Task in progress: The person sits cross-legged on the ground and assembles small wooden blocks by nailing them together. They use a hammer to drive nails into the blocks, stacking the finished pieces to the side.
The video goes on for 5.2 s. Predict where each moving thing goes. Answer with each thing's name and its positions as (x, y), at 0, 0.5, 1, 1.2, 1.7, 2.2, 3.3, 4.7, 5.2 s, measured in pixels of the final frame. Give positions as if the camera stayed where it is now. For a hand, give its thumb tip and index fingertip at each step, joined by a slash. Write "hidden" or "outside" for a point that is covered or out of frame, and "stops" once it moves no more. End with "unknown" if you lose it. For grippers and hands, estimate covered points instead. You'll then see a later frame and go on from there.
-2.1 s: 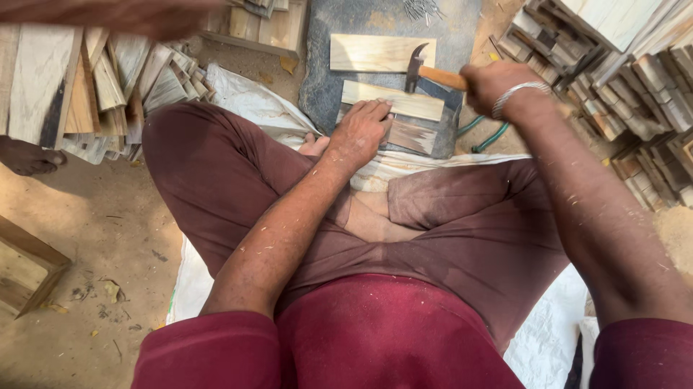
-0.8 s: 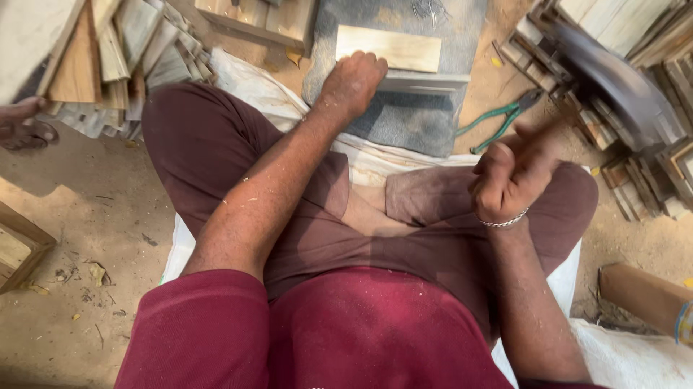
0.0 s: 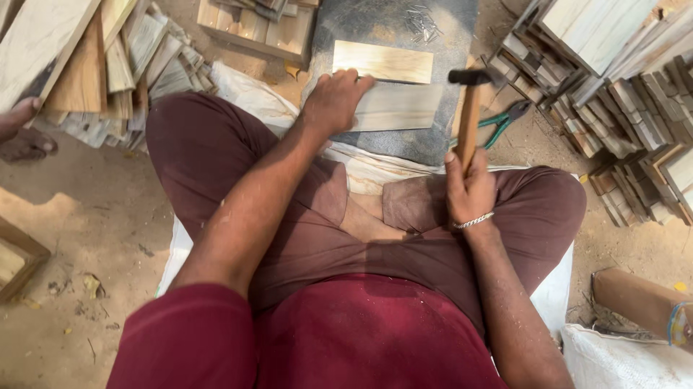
claw hammer with wooden handle: (470, 119) (419, 136) (452, 134) (545, 148) (498, 129) (494, 131) (481, 121) (448, 120) (447, 123)
two-tone light and dark wooden panel: (390, 107) (394, 113) (392, 122) (404, 109) (396, 101) (401, 105) (423, 83) (420, 98) (420, 98)
left hand: (355, 121)/(371, 89) (360, 149)/(381, 110) (363, 129)/(384, 95) (372, 112)/(380, 109) (379, 129)/(391, 89) (373, 134)/(383, 80) (418, 91)/(414, 79) (417, 20)/(420, 19) (417, 19)/(420, 16)
right hand: (450, 155)/(461, 161) (423, 160)/(435, 162) (440, 160)/(449, 166) (484, 170)/(488, 162) (472, 153)/(471, 160) (470, 155)/(469, 162) (468, 167)/(468, 166) (439, 150)/(455, 155) (438, 154)/(453, 160)

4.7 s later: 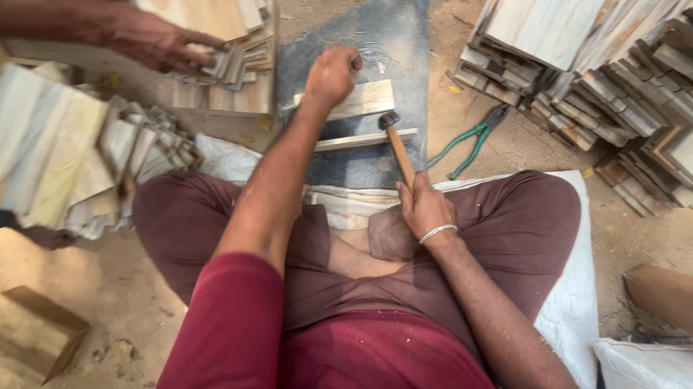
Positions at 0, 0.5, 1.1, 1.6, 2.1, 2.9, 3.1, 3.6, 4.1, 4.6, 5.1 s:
claw hammer with wooden handle: (401, 155) (401, 157) (404, 159) (397, 157) (399, 155) (401, 164) (426, 157) (522, 230) (402, 166) (388, 157) (379, 149)
two-tone light and dark wooden panel: (364, 140) (364, 140) (364, 140) (361, 139) (362, 136) (360, 138) (364, 141) (361, 139) (356, 152) (360, 167) (358, 167)
small steel nail: hidden hidden (342, 108) (350, 130) (353, 130) (354, 133) hidden hidden hidden hidden hidden
left hand: (352, 69)/(355, 68) (358, 65)/(359, 62) (348, 111)/(350, 108) (351, 132)/(351, 132) (352, 131)/(352, 132) (355, 135)/(355, 135) (356, 134)/(353, 134) (356, 144)/(351, 124) (358, 150)/(357, 128) (367, 179)/(358, 150) (362, 185)/(354, 156)
right hand: (398, 185)/(416, 185) (398, 188)/(417, 190) (398, 189)/(417, 191) (394, 184)/(413, 186) (394, 183)/(412, 187) (401, 193)/(417, 193) (407, 190)/(420, 189) (447, 218)/(456, 200) (402, 196)/(423, 198) (391, 182)/(410, 184) (382, 182)/(398, 185)

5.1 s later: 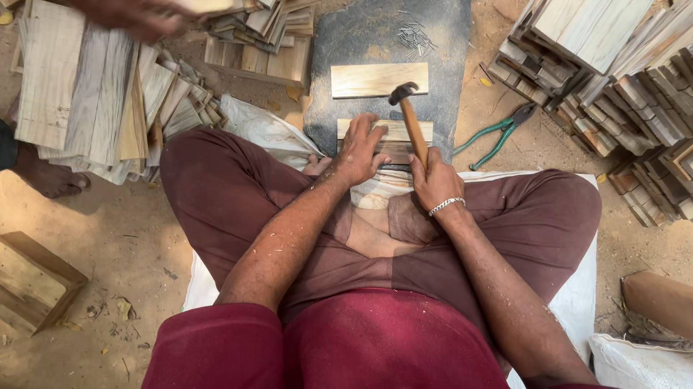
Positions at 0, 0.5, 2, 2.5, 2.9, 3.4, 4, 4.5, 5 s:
claw hammer with wooden handle: (413, 125) (456, 114) (475, 27) (446, 70) (484, 103) (592, 195) (554, 182) (653, 189) (558, 170)
two-tone light and dark wooden panel: (386, 143) (386, 137) (390, 147) (387, 147) (398, 135) (410, 136) (442, 129) (506, 123) (504, 125)
pale wooden plank: (379, 80) (386, 94) (390, 103) (387, 103) (403, 105) (418, 126) (451, 121) (517, 110) (512, 112)
left hand: (388, 161)/(384, 131) (383, 132)/(381, 95) (378, 169)/(382, 122) (377, 168)/(381, 118) (367, 121)/(348, 81) (360, 132)/(373, 121) (401, 115)/(411, 103) (511, 119)/(512, 106) (500, 117)/(504, 104)
right hand: (411, 159)/(426, 164) (430, 144)/(441, 143) (477, 58)/(481, 49) (457, 109)/(464, 99) (449, 125)/(457, 119) (526, 172)/(532, 173) (518, 203)/(518, 203) (586, 211)/(576, 204) (544, 200)/(537, 204)

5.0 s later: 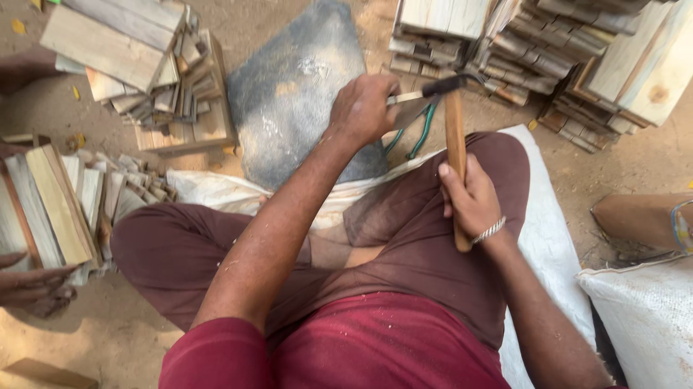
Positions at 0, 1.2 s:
claw hammer with wooden handle: (455, 135) (609, 215)
two-tone light and dark wooden panel: (409, 111) outside
pale wooden plank: (406, 98) outside
left hand: (394, 108)/(392, 95) (181, 201)/(163, 193)
right hand: (452, 165)/(453, 170) (580, 212)/(586, 217)

